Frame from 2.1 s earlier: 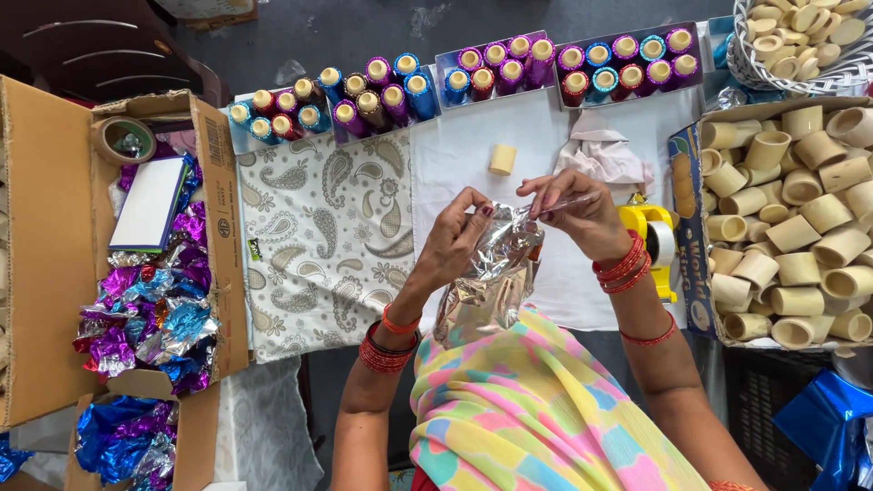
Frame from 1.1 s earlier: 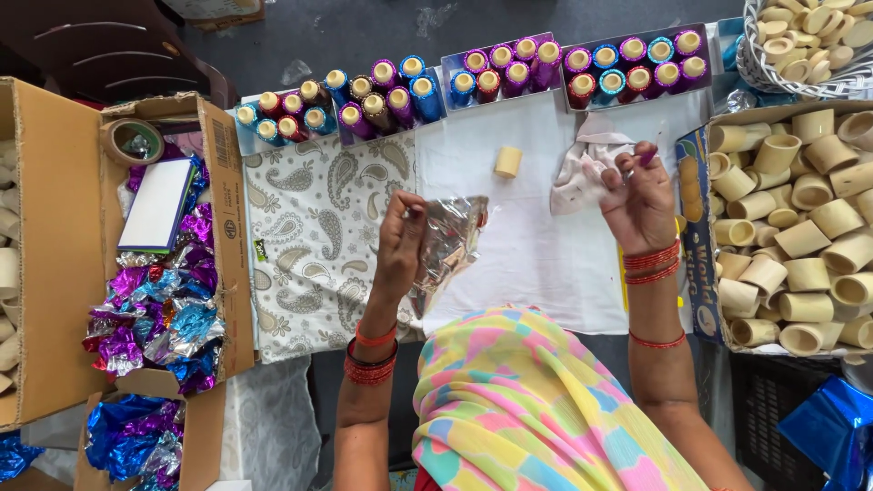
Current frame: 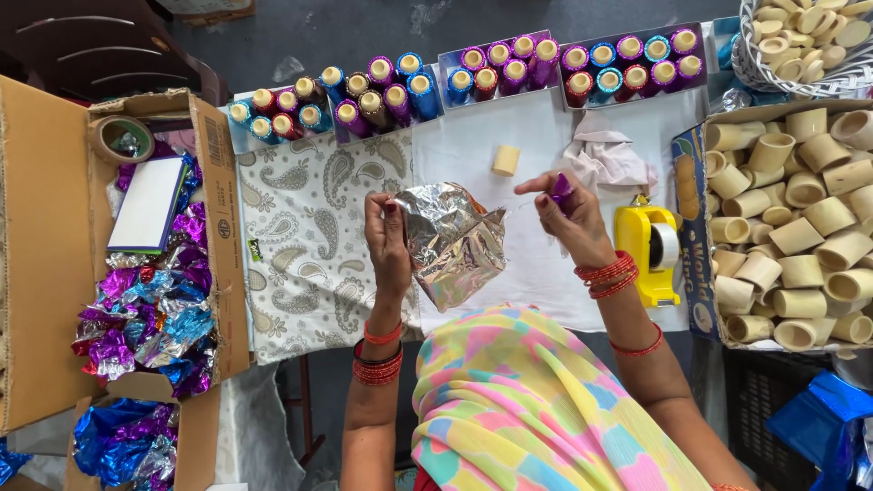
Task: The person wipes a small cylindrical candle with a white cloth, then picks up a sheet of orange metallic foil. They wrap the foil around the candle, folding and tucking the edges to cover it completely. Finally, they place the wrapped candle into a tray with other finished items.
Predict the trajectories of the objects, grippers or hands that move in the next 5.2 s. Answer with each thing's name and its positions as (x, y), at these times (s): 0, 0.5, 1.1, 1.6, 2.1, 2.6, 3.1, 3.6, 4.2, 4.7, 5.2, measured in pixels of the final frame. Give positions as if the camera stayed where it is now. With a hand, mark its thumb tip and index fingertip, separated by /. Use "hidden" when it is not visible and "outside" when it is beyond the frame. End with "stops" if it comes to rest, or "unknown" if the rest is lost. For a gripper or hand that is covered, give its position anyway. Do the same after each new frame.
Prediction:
orange and silver foil sheet: (453, 243) (457, 242) (470, 221) (464, 255) (464, 257) (460, 257) (467, 284) (479, 245) (474, 235) (456, 243) (487, 293)
purple foil scrap with clear tape: (561, 191) (543, 194) (530, 203) (535, 220) (549, 212) (568, 229) (539, 251) (560, 238) (567, 240) (568, 225) (571, 241)
left hand: (391, 205)/(398, 210) (391, 210)/(400, 216) (462, 236)/(415, 175) (497, 260)/(487, 248) (449, 216)/(455, 227) (409, 218)/(417, 230) (453, 268)/(457, 257) (442, 290)/(431, 276) (417, 281)/(411, 267) (431, 245)/(391, 214) (497, 250)/(485, 248)
right hand: (539, 192)/(537, 193) (520, 207)/(516, 204) (509, 214)/(506, 212) (511, 244)/(501, 226) (519, 227)/(517, 222) (562, 209)/(544, 203) (517, 283)/(502, 260) (519, 255)/(521, 244) (524, 243)/(531, 233) (523, 222)/(523, 213) (523, 242)/(506, 229)

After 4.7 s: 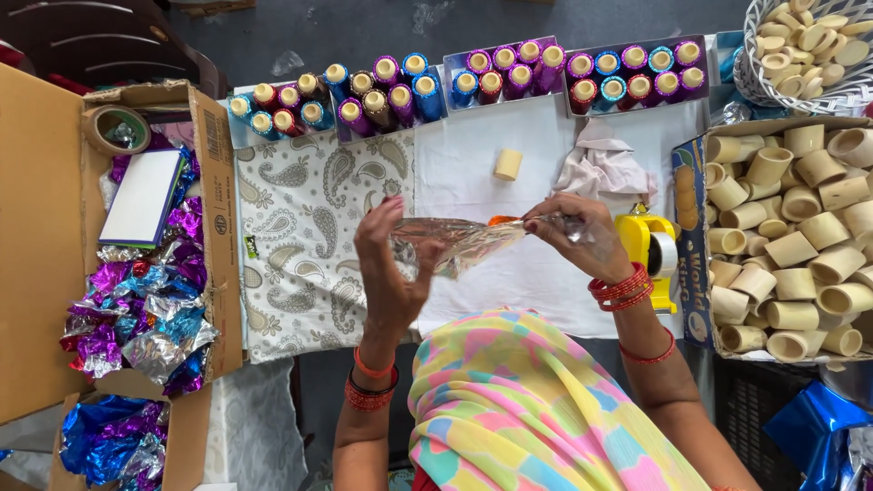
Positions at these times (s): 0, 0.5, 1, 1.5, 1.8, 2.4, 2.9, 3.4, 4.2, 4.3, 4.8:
orange and silver foil sheet: (461, 243) (491, 294) (478, 263) (478, 244) (478, 236) (466, 257) (462, 243) (476, 202) (502, 256) (499, 255) (509, 252)
purple foil scrap with clear tape: (574, 229) (578, 245) (602, 232) (562, 238) (570, 223) (567, 221) (557, 234) (541, 246) (563, 266) (563, 268) (580, 265)
left hand: (439, 244)/(401, 211) (503, 252)/(490, 249) (439, 230)/(448, 224) (433, 228)/(440, 229) (425, 221)/(431, 221) (417, 214)/(419, 206) (413, 217)/(413, 203) (410, 227)/(380, 200) (501, 256)/(492, 246) (496, 247)/(490, 244) (496, 244)/(485, 245)
right hand: (529, 224)/(530, 215) (530, 244)/(513, 230) (599, 205)/(581, 194) (542, 232)/(514, 229) (541, 219)/(541, 216) (533, 242)/(523, 201) (526, 237)/(512, 234) (512, 254)/(515, 250) (548, 266)/(540, 258) (543, 268)/(542, 262) (542, 271)/(545, 237)

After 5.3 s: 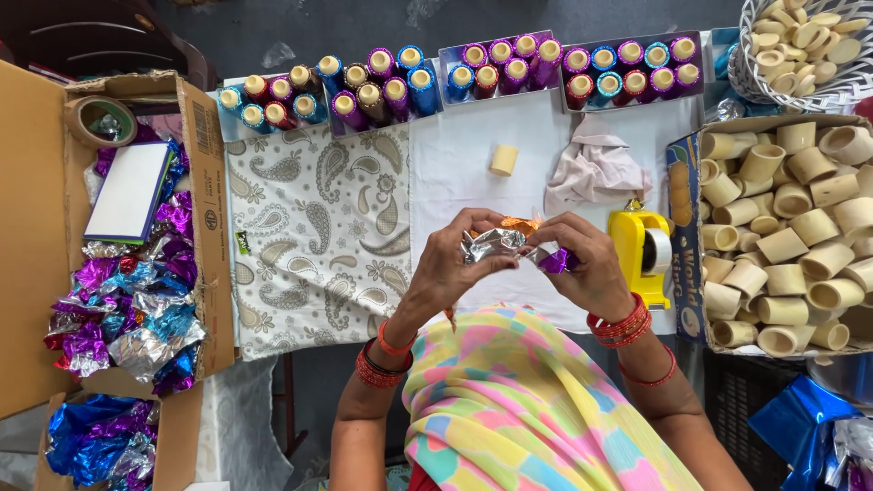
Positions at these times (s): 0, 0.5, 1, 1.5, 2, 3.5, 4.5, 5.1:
orange and silver foil sheet: (496, 240) (503, 240) (508, 241) (499, 235) (489, 258) (481, 260) (483, 218) (501, 214)
purple foil scrap with clear tape: (552, 259) (556, 241) (561, 230) (571, 235) (554, 273) (580, 250) (565, 259) (640, 215)
left hand: (517, 269)/(498, 223) (514, 254)/(501, 205) (516, 252)/(505, 208) (507, 241)/(501, 199) (508, 245)/(508, 208) (498, 266)/(521, 233) (509, 256)/(509, 242) (481, 248)/(475, 241)
right hand: (529, 254)/(533, 241) (537, 236)/(537, 232) (537, 227)/(534, 227) (566, 241)/(537, 214) (545, 252)/(522, 237) (545, 254)/(543, 248) (536, 245)/(543, 233) (614, 197)/(624, 193)

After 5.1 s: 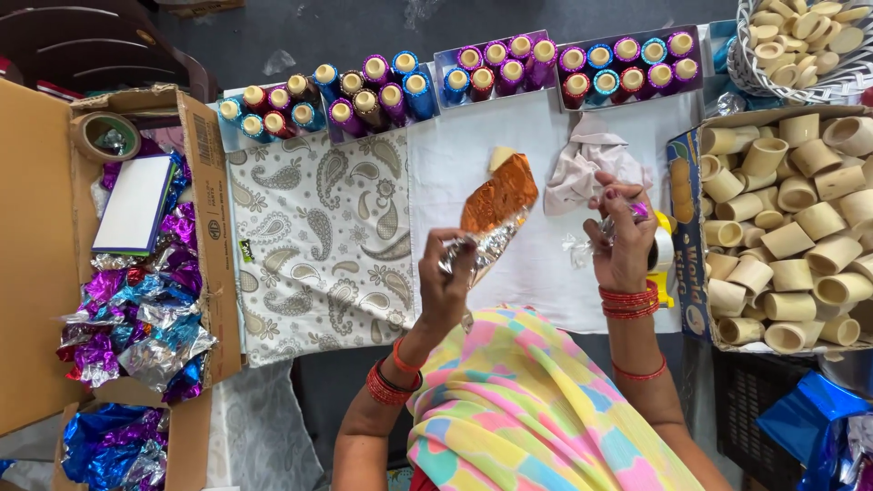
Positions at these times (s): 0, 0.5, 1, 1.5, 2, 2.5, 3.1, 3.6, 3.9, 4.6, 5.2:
orange and silver foil sheet: (494, 215) (467, 251) (471, 254) (472, 248) (480, 244) (480, 253) (482, 256) (483, 255) (498, 253) (490, 240) (491, 239)
purple foil scrap with clear tape: (634, 213) (630, 218) (626, 224) (625, 246) (608, 253) (595, 238) (581, 242) (580, 244) (576, 267) (577, 230) (590, 263)
left hand: (475, 250)/(469, 243) (433, 211)/(457, 204) (433, 224)/(447, 205) (443, 228)/(441, 200) (433, 227)/(445, 233) (450, 235)/(417, 224) (447, 246)/(428, 236) (445, 247)/(428, 236) (455, 251)/(436, 236) stops
right hand: (607, 196)/(617, 192) (615, 200)/(615, 179) (619, 210)/(618, 194) (632, 219)/(639, 217) (624, 212)/(620, 208) (622, 208)/(595, 226) (593, 212)/(582, 229) (580, 223)/(578, 205) (615, 224)/(590, 222) (573, 238)/(582, 211) (589, 263)/(586, 250)

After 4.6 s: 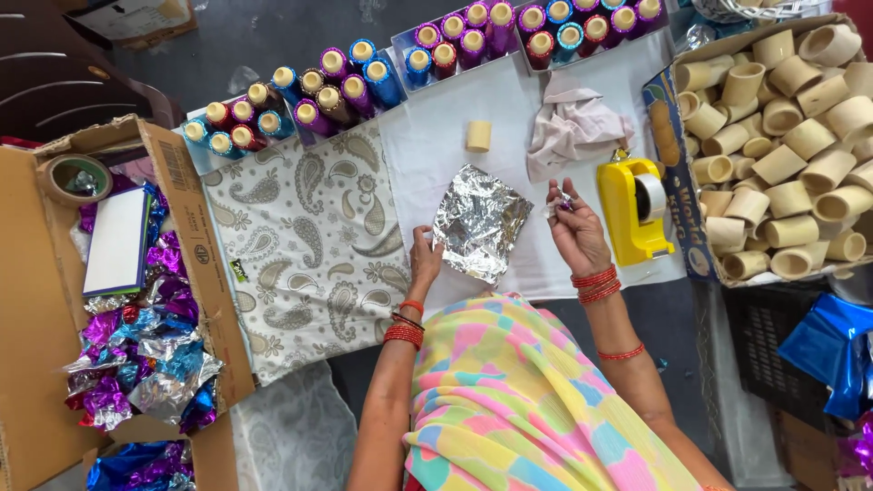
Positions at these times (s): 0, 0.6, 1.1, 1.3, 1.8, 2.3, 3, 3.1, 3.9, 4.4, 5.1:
purple foil scrap with clear tape: (562, 202) (581, 233) hidden hidden hidden hidden hidden hidden hidden hidden hidden
left hand: (441, 243)/(427, 227) (444, 241)/(432, 231) (444, 242)/(433, 233) (443, 242)/(432, 234) (437, 244)/(426, 237) (439, 245)/(434, 244) (448, 252)/(443, 253) (449, 251)/(447, 254) (462, 243)/(455, 211) (470, 246)/(456, 215) (452, 240)/(464, 213)
right hand: (559, 211)/(564, 182) (581, 233)/(576, 221) (614, 276)/(597, 284) (643, 291)/(623, 313) (624, 308)/(610, 311) (614, 333)/(610, 313) (588, 292)/(582, 292) (554, 264)/(544, 249) (479, 251)/(467, 226) (523, 223)/(517, 209) (473, 161)/(462, 125)

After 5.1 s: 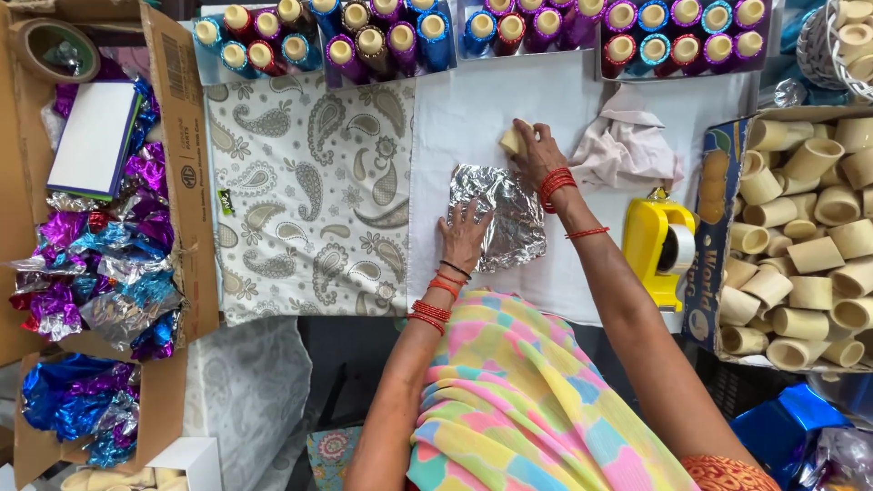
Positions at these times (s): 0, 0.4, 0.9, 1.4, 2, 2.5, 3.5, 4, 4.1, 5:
orange and silver foil sheet: (499, 215) (489, 210) (497, 221) (500, 226) (501, 239) (502, 223) (500, 216) (500, 229) stops
small cream cylindrical candle: (513, 140) (506, 154) (532, 211) (504, 235) (505, 240) (505, 240) (506, 234) stops
left hand: (470, 236)/(490, 212) (485, 244)/(492, 209) (476, 251)/(493, 214) (475, 239)/(478, 208) (476, 252)/(459, 245) (470, 244)/(455, 241) (499, 234)/(513, 217) (506, 247)/(500, 234) (503, 238)/(501, 234) (506, 249)/(501, 231)
right hand: (516, 161)/(517, 120) (505, 175)/(521, 134) (529, 237)/(541, 206) (501, 249)/(520, 243) (525, 293)/(531, 267) (527, 272)/(526, 266) (518, 251)/(520, 239) (518, 248)/(522, 242) (519, 248)/(522, 243) (522, 243)/(524, 233)

